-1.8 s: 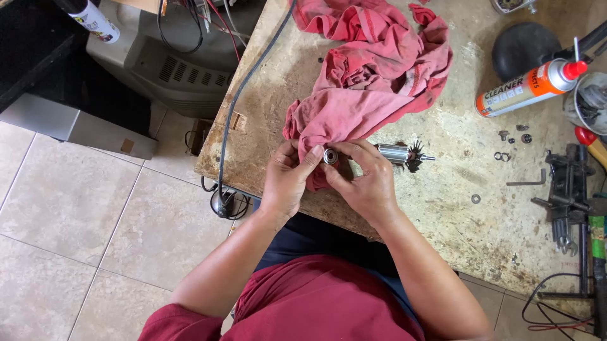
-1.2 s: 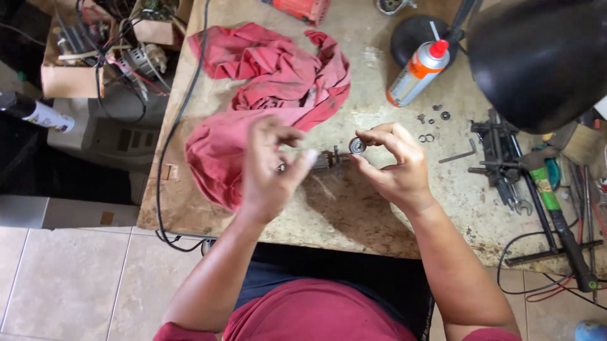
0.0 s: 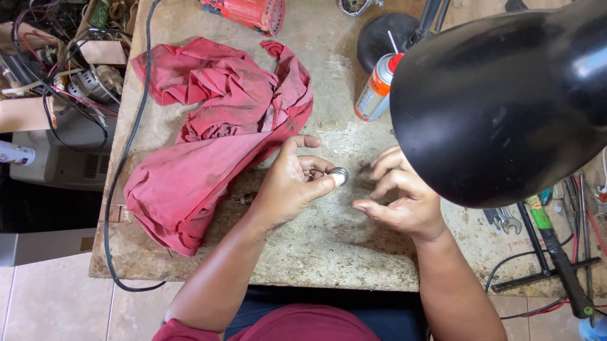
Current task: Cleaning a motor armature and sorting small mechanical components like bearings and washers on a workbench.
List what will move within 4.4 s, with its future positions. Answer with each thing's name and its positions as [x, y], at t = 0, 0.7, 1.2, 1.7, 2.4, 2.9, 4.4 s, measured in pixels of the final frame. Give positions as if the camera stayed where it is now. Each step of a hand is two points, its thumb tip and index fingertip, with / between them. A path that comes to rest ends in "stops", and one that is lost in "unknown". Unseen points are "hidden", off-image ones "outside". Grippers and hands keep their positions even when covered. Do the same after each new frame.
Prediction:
left hand: [336, 182]/[319, 145] [338, 178]/[318, 140] [347, 182]/[326, 144] [346, 188]/[328, 150] [340, 179]/[321, 146] [344, 183]/[323, 149] [347, 188]/[327, 153]
right hand: [352, 204]/[368, 197] [347, 214]/[352, 172] [340, 225]/[346, 164] [345, 190]/[346, 164] [343, 203]/[355, 155] [356, 216]/[346, 161] [342, 196]/[344, 165]

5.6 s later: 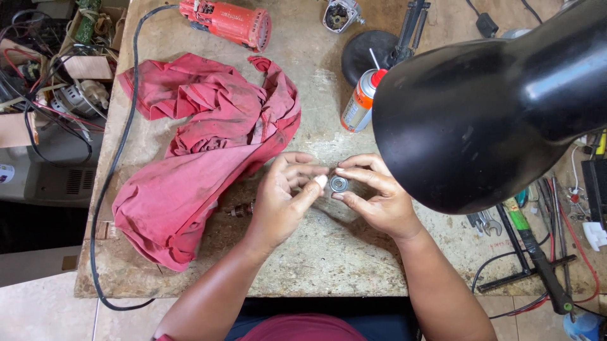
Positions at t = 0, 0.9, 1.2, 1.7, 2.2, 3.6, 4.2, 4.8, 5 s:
small steel ball bearing: [339, 184] [152, 194] [156, 198] [163, 203] [169, 199] [178, 195] [302, 156] [349, 151] [350, 160]
stained red cloth: [211, 147] [193, 136] [205, 144] [197, 146] [203, 145] [205, 148] [203, 142] stops
motor armature with fan: [249, 208] [249, 208] [249, 208] [249, 208] [249, 208] [249, 208] [249, 208] [277, 195] [289, 170]
left hand: [321, 182]/[311, 160] [129, 197]/[139, 201] [163, 201]/[150, 203] [160, 200]/[148, 202] [148, 205]/[152, 201] [163, 200]/[154, 183] [116, 157]/[104, 143] [279, 210]/[274, 189] [295, 180]/[293, 156]
right hand: [334, 194]/[337, 170] [155, 208]/[149, 185] [166, 210]/[157, 197] [173, 217]/[167, 194] [172, 204]/[172, 196] [172, 207]/[173, 187] [298, 165]/[301, 144] [345, 165]/[350, 141] [346, 174]/[349, 149]

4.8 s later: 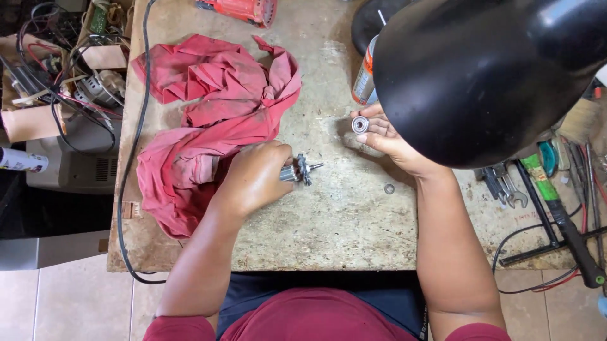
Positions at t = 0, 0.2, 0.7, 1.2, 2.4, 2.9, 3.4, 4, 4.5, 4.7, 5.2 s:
small steel ball bearing: [359, 124] [360, 134] [360, 141] [359, 138] [352, 125] [347, 130] [341, 136] [342, 135] [341, 136] [344, 138] [347, 137]
motor armature with fan: [287, 172] [297, 146] [296, 154] [303, 159] [296, 126] [304, 135] [309, 139] stops
left hand: [290, 188]/[285, 167] [304, 156]/[301, 132] [301, 162]/[302, 141] [307, 167]/[309, 149] [301, 140]/[295, 111] [307, 146]/[310, 123] [311, 148]/[315, 127] stops
right hand: [355, 140]/[360, 114] [357, 149]/[359, 123] [360, 161]/[364, 132] [358, 158]/[362, 129] [351, 139]/[354, 114] [347, 145]/[347, 120] [340, 150]/[340, 127] [341, 146]/[341, 128] [344, 134]/[342, 125] [343, 150]/[342, 127] [343, 152]/[343, 124]

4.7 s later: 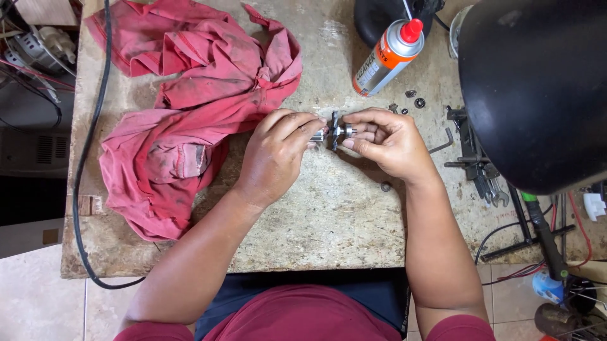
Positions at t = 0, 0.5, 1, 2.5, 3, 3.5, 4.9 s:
left hand: [318, 140]/[325, 121] [317, 140]/[324, 120] [318, 141]/[324, 122] [318, 144]/[324, 122] [323, 151]/[325, 125] stops

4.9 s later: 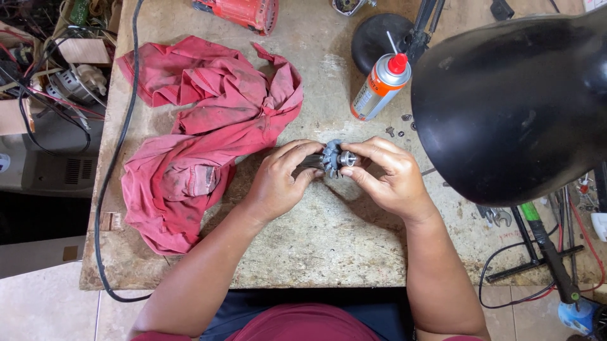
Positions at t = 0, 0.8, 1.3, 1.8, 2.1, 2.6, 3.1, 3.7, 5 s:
small steel ball bearing: [347, 159] [341, 162] [347, 169] [386, 179] [399, 181] stops
motor armature with fan: [315, 160] [307, 172] [305, 178] [300, 180] [306, 179] [319, 192] [321, 195] [322, 199] [336, 206]
small flat metal washer: [383, 205] [383, 205] [383, 205] [383, 205] [383, 205] [384, 205] [385, 201] [383, 193] [356, 214]
left hand: [321, 170]/[323, 148] [309, 176]/[313, 165] [313, 187]/[316, 169] [309, 190]/[315, 173] [310, 189]/[316, 170] [327, 203]/[334, 186] [327, 208]/[335, 183] [331, 212]/[338, 190] [335, 220]/[343, 198]
right hand: [340, 167]/[343, 146] [338, 170]/[337, 149] [342, 181]/[342, 159] [376, 192]/[379, 171] [394, 190]/[396, 166] [385, 210]/[387, 203] [390, 205]/[393, 199] [386, 196]/[393, 197] [358, 228]/[368, 203]

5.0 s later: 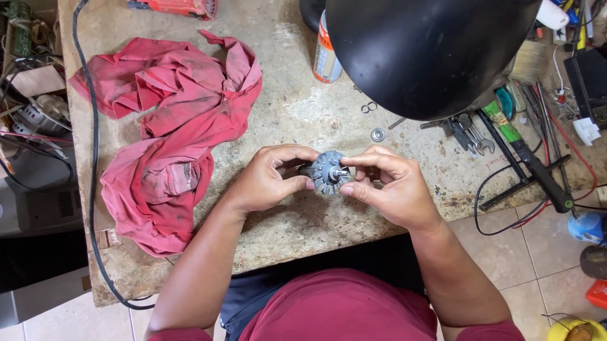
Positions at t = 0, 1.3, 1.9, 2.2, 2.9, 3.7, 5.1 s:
small steel ball bearing: [377, 135] [377, 135] [377, 135] [377, 135] [377, 135] [377, 135] [365, 162]
motor armature with fan: [316, 171] [314, 174] [312, 176] [309, 176] [308, 182] [310, 200] [305, 184]
left hand: [318, 185]/[321, 162] [319, 186]/[321, 162] [319, 189]/[318, 161] [315, 187]/[317, 161] [316, 192]/[319, 167] [318, 212]/[323, 192] [312, 192]/[315, 171]
right hand: [340, 186]/[343, 160] [332, 188]/[335, 163] [360, 166]/[362, 138] [350, 176]/[350, 143] [343, 179]/[345, 145] [341, 208]/[344, 185] [375, 165]/[355, 155]

